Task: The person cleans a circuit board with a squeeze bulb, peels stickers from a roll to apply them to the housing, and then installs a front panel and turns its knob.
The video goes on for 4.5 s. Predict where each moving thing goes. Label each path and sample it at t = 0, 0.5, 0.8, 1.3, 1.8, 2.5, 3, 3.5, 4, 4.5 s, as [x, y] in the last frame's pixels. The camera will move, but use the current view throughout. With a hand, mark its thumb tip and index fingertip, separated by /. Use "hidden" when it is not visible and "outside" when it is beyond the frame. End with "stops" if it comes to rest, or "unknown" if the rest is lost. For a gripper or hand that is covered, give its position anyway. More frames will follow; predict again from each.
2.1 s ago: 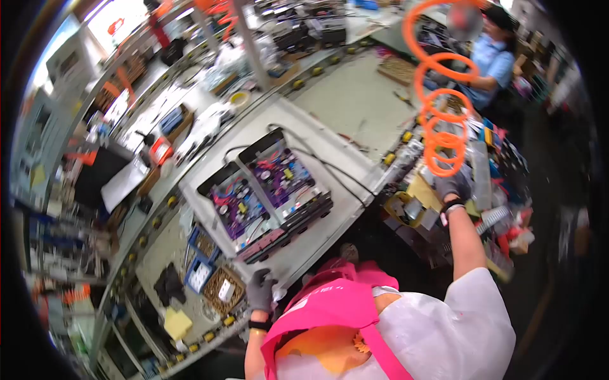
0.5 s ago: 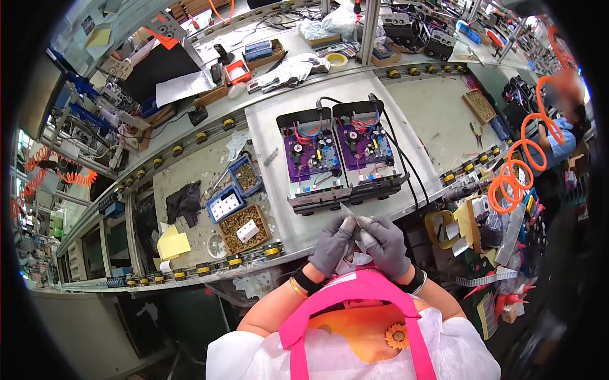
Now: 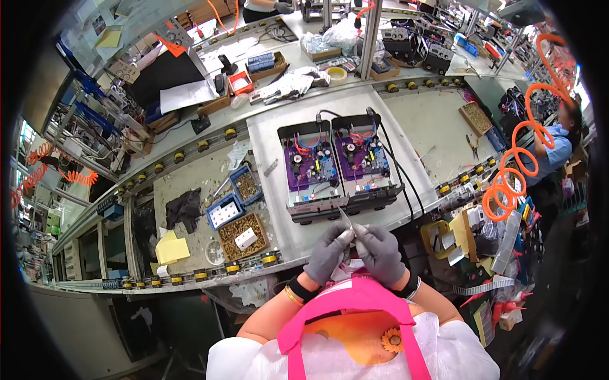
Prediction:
ZX7-315 front panel sticker: [346, 221] [354, 224] [382, 224] [370, 223] [377, 205] [376, 201] stops
white sticker backing paper: hidden [325, 250] [280, 235] [351, 261] [356, 235] [357, 231] stops
left hand: [349, 234]/[354, 231] [313, 225]/[321, 221] [279, 221]/[276, 215] [359, 236]/[359, 231] [357, 213]/[356, 209] [356, 208]/[353, 211] stops
right hand: [360, 243]/[356, 226] [387, 221]/[383, 218] [410, 217]/[406, 215] [395, 225]/[393, 213] [402, 203]/[398, 203] [400, 198]/[398, 197] stops

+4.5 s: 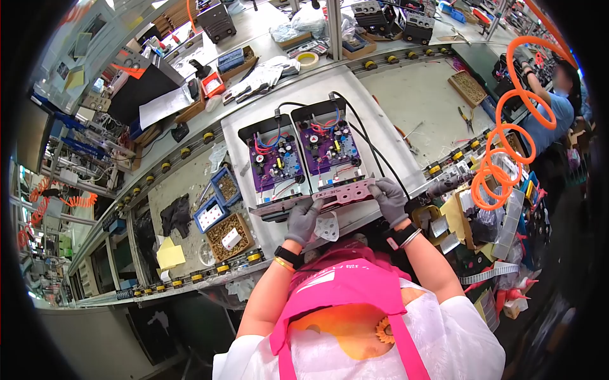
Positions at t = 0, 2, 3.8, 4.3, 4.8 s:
white sticker backing paper: [326, 226] [238, 284] hidden hidden hidden
left hand: [320, 202]/[321, 204] [216, 296]/[220, 290] unknown
right hand: [370, 188]/[370, 187] [376, 196]/[379, 202] unknown

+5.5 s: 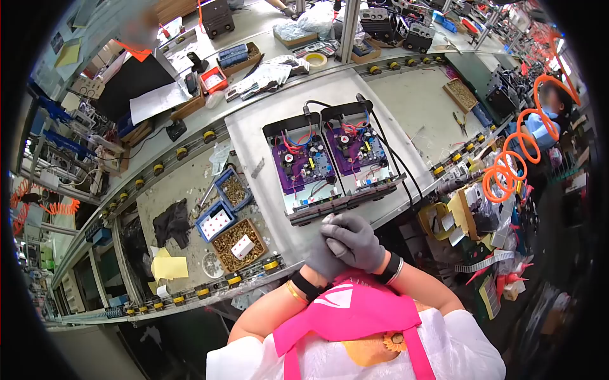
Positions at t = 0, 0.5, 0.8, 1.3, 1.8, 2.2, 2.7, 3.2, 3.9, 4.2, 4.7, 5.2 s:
ZX7-315 front panel sticker: [375, 187] [375, 187] [374, 182] [372, 173] [367, 117] [364, 110] stops
open welder housing with purple circuit board: [360, 153] [360, 153] [360, 153] [357, 146] [360, 131] stops
small black control knob: hidden hidden hidden hidden hidden hidden hidden hidden [382, 153] [387, 140] [379, 113] [367, 114]
left hand: [362, 245]/[356, 227] [350, 225]/[357, 222] [370, 208]/[371, 210] [376, 196]/[375, 199] [377, 168]/[381, 169] [377, 159]/[381, 162] [378, 160]/[382, 163] [371, 155]/[377, 152] stops
right hand: [332, 239]/[326, 227] [344, 222]/[345, 204] [376, 198]/[379, 178] [410, 150]/[409, 139] [402, 125]/[396, 112] [388, 118]/[381, 106] [381, 116]/[378, 112] [389, 146]/[381, 124] [390, 139]/[382, 138] [390, 131]/[383, 129] [381, 116]/[373, 104] [374, 118]/[366, 108]

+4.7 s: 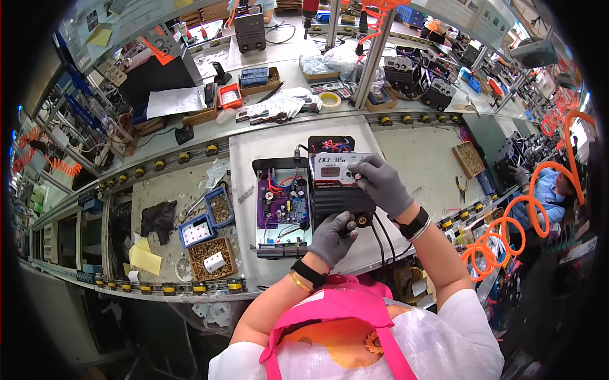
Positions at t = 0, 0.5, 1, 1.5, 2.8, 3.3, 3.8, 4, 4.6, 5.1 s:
ZX7-315 front panel sticker: [345, 168] [344, 169] [342, 168] [341, 167] [346, 249] [344, 249] [339, 249] stops
open welder housing with purple circuit board: [342, 183] [339, 184] [337, 183] [335, 182] [340, 208] [340, 209] [332, 210] stops
small black control knob: [358, 176] [349, 174] [346, 174] [344, 173] hidden hidden hidden hidden hidden hidden
small black control knob: hidden hidden hidden hidden [287, 294] hidden hidden hidden hidden [309, 189]
left hand: [343, 212]/[348, 212] [343, 213]/[348, 213] [344, 212]/[348, 213] [346, 215]/[349, 213] [291, 280]/[303, 278] [287, 282]/[298, 279] [288, 282]/[294, 290] [283, 276]/[289, 283] [292, 259]/[293, 260] [292, 239]/[293, 246]
right hand: [360, 180]/[353, 167] [355, 179]/[348, 168] [352, 180]/[347, 172] [349, 180]/[346, 173] [349, 258]/[354, 243] [363, 257]/[365, 237] [292, 292]/[284, 272] [300, 274]/[290, 261] [327, 245]/[322, 229] [315, 200]/[307, 188]

